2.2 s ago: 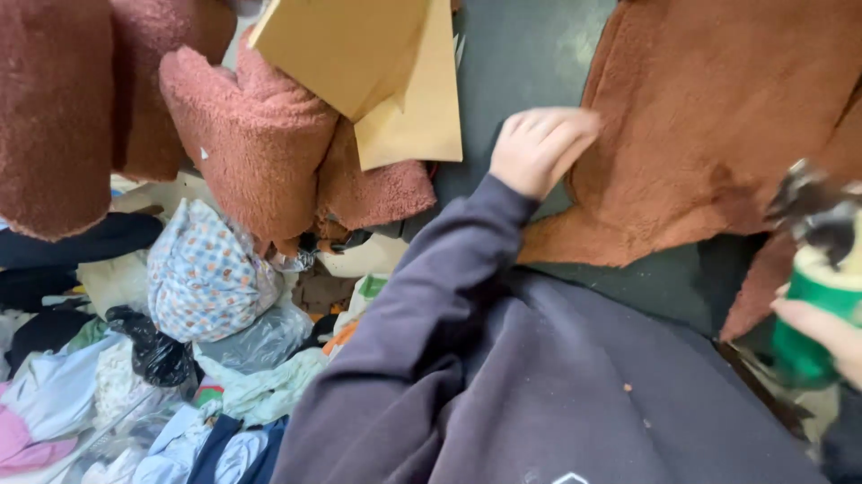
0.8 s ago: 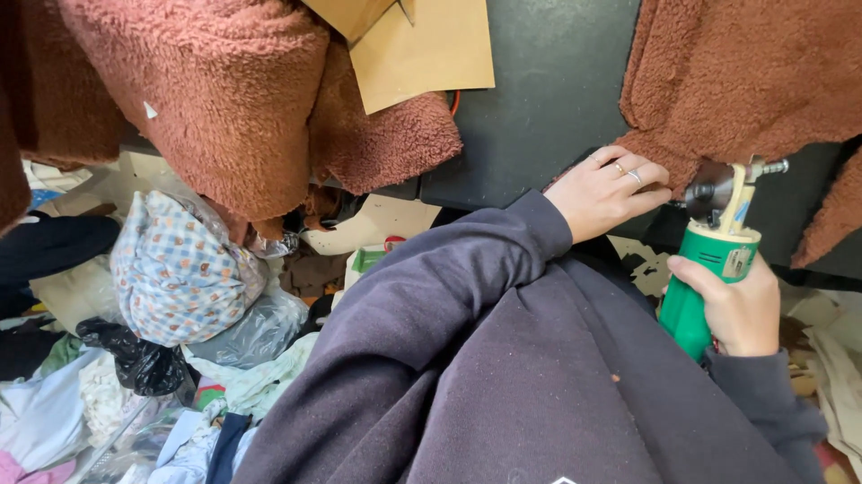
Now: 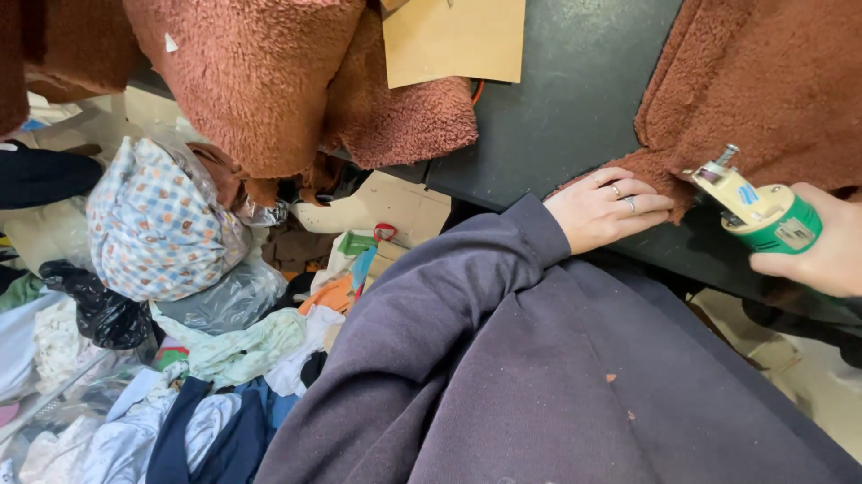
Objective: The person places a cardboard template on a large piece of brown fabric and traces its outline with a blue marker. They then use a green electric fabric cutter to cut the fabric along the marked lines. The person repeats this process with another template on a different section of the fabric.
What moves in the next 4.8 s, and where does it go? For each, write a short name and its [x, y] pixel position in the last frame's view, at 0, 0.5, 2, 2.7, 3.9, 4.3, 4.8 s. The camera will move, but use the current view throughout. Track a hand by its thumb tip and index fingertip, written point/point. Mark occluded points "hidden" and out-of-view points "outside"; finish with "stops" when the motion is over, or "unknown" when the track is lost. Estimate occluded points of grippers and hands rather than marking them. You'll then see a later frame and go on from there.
green electric fabric cutter: [770, 218] [733, 228] [669, 225] [718, 130] outside [717, 110] [730, 276]
brown fleece panel: [768, 83] [780, 80] [828, 23] [828, 23] [828, 23] [828, 23] outside
long brown fleece strip: hidden hidden [636, 157] [661, 97] [673, 70] outside [568, 22]
left hand: [627, 225]/[666, 209] [613, 227]/[636, 217] [594, 181]/[609, 182] [594, 176]/[616, 171] [595, 168]/[617, 162] outside [743, 198]/[759, 178]
right hand: [752, 258]/[763, 208] [714, 270]/[739, 221] [633, 221]/[655, 212] [682, 125]/[697, 127] outside [682, 139]/[688, 100] unknown

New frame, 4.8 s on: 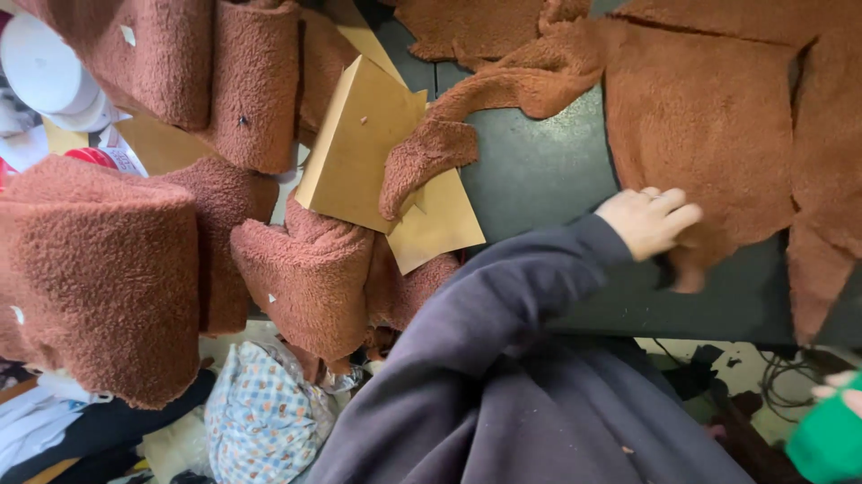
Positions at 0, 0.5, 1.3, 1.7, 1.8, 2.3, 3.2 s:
green electric fabric cutter: [719, 307] [809, 403] [672, 313] [670, 295] [672, 287] [695, 267] [725, 192]
brown fleece panel: [700, 134] [800, 217] [719, 204] stops
small pointed brown fleece scrap: hidden [643, 109] [579, 177] [579, 179] [578, 175] [578, 176] [571, 180]
left hand: [691, 241]/[695, 223] [706, 226]/[721, 190] [608, 238]/[626, 214] [610, 239]/[624, 218] [610, 238]/[624, 218] [608, 237]/[621, 214] [594, 230]/[609, 210]

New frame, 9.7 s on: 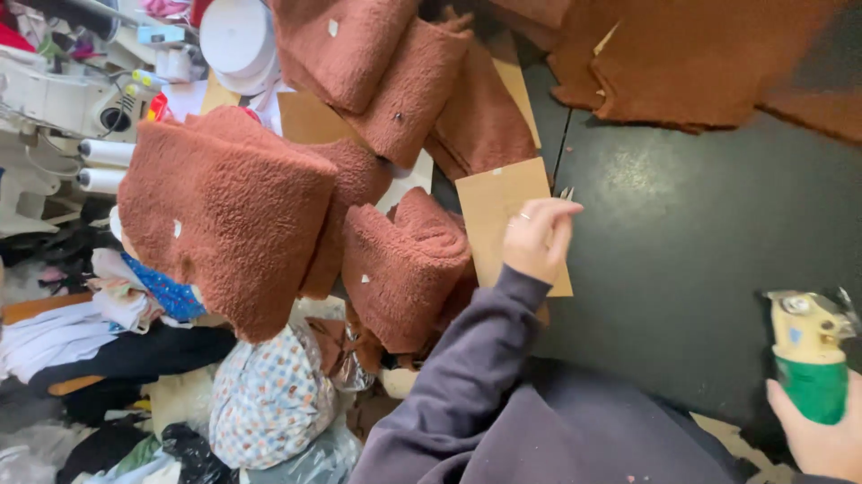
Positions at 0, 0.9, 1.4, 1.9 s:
green electric fabric cutter: [811, 370] [712, 339] hidden hidden
large brown fleece fabric: [822, 108] [822, 108] outside outside
left hand: [564, 215]/[574, 209] outside outside outside
right hand: [771, 383]/[816, 381] outside outside outside

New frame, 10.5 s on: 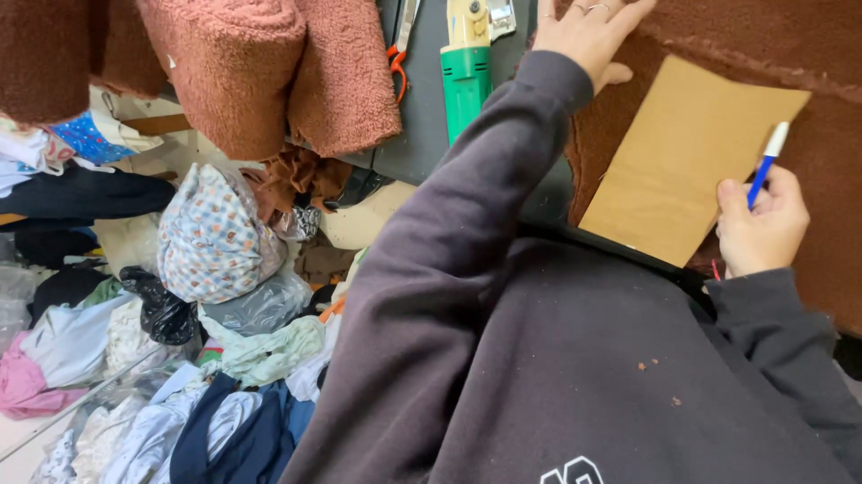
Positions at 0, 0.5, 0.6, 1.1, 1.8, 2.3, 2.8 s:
blue marker: [766, 164] [755, 168] [748, 165] [809, 188] [610, 167] [619, 166] [747, 32]
large brown fleece fabric: [795, 134] [827, 159] [817, 156] [596, 86] stops
left hand: [626, 61]/outside [593, 38]/[584, 7] [568, 36]/[563, 0] [642, 224]/[661, 186] [647, 245]/[660, 218] [654, 245]/[662, 219] [659, 223]/[675, 191]
right hand: [724, 187]/[742, 173] [723, 189]/[747, 172] [719, 186]/[744, 170] [781, 198]/[775, 191] [586, 197]/[589, 185] [591, 193]/[590, 184] [730, 40]/[722, 37]

